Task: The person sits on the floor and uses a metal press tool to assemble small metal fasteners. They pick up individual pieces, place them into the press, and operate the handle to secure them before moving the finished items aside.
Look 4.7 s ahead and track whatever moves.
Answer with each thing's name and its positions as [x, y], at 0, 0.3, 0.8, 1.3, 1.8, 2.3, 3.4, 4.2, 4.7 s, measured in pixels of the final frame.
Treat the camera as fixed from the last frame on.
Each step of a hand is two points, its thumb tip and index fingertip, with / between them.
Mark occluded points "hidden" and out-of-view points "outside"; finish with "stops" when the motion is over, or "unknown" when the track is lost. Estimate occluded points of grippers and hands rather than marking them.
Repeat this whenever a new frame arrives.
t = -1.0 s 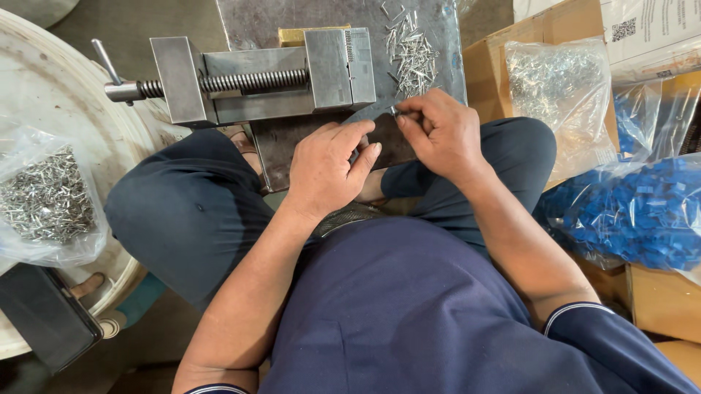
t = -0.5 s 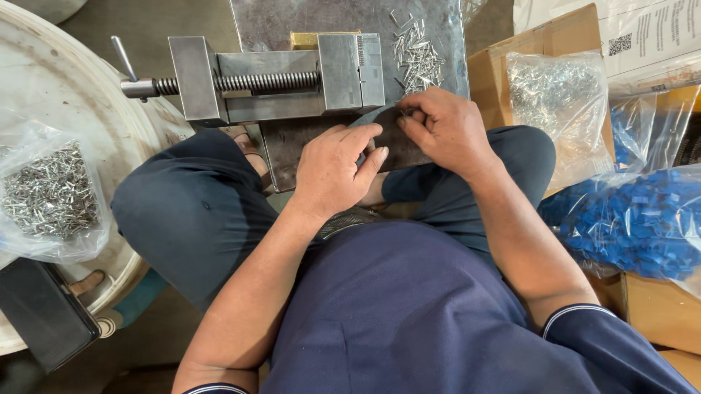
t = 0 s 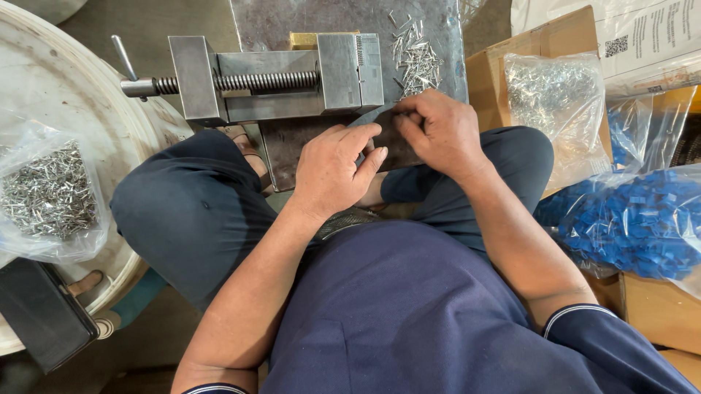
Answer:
small silver metal pin: [399, 112] [396, 122] [392, 121] [395, 132] [380, 135] [377, 137] [364, 81] [391, 112] [367, 58]
left hand: [382, 152]/[378, 130] [382, 151]/[378, 132] [383, 152]/[380, 131] [384, 151]/[378, 122] [380, 144]/[379, 132] [374, 146]/[367, 144] [368, 129]/[368, 129] [341, 108]/[334, 93] outside
right hand: [400, 120]/[400, 111] [423, 110]/[422, 101] [402, 125]/[407, 120] [407, 125]/[408, 129] [392, 130]/[391, 137] [389, 135]/[385, 131] [379, 89]/[378, 77] [399, 112]/[405, 104] [383, 67]/[390, 61]

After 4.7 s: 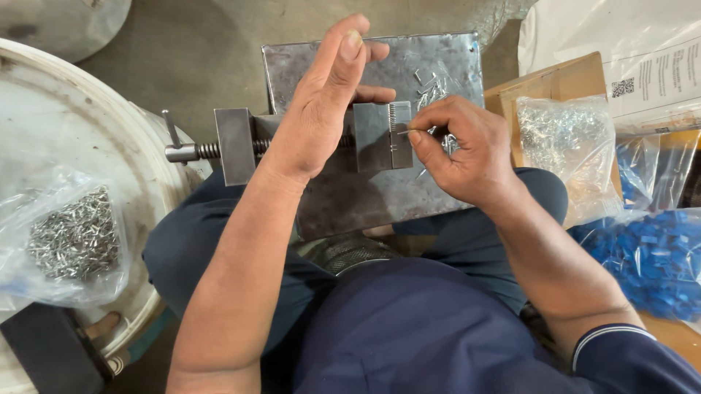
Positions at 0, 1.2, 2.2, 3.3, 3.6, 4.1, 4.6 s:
small silver metal pin: hidden hidden hidden hidden [427, 153] [400, 134] [400, 129]
left hand: [339, 50]/[364, 22] [366, 59]/[368, 12] [359, 77]/[389, 40] [372, 78]/[374, 31] [375, 81]/[366, 17] [374, 73]/[365, 10] [356, 69]/[367, 6]
right hand: [413, 132]/[420, 127] [405, 132]/[409, 125] [441, 156]/[443, 151] [430, 172]/[432, 167] [439, 149]/[438, 147] [411, 135]/[419, 120] [410, 132]/[417, 117]

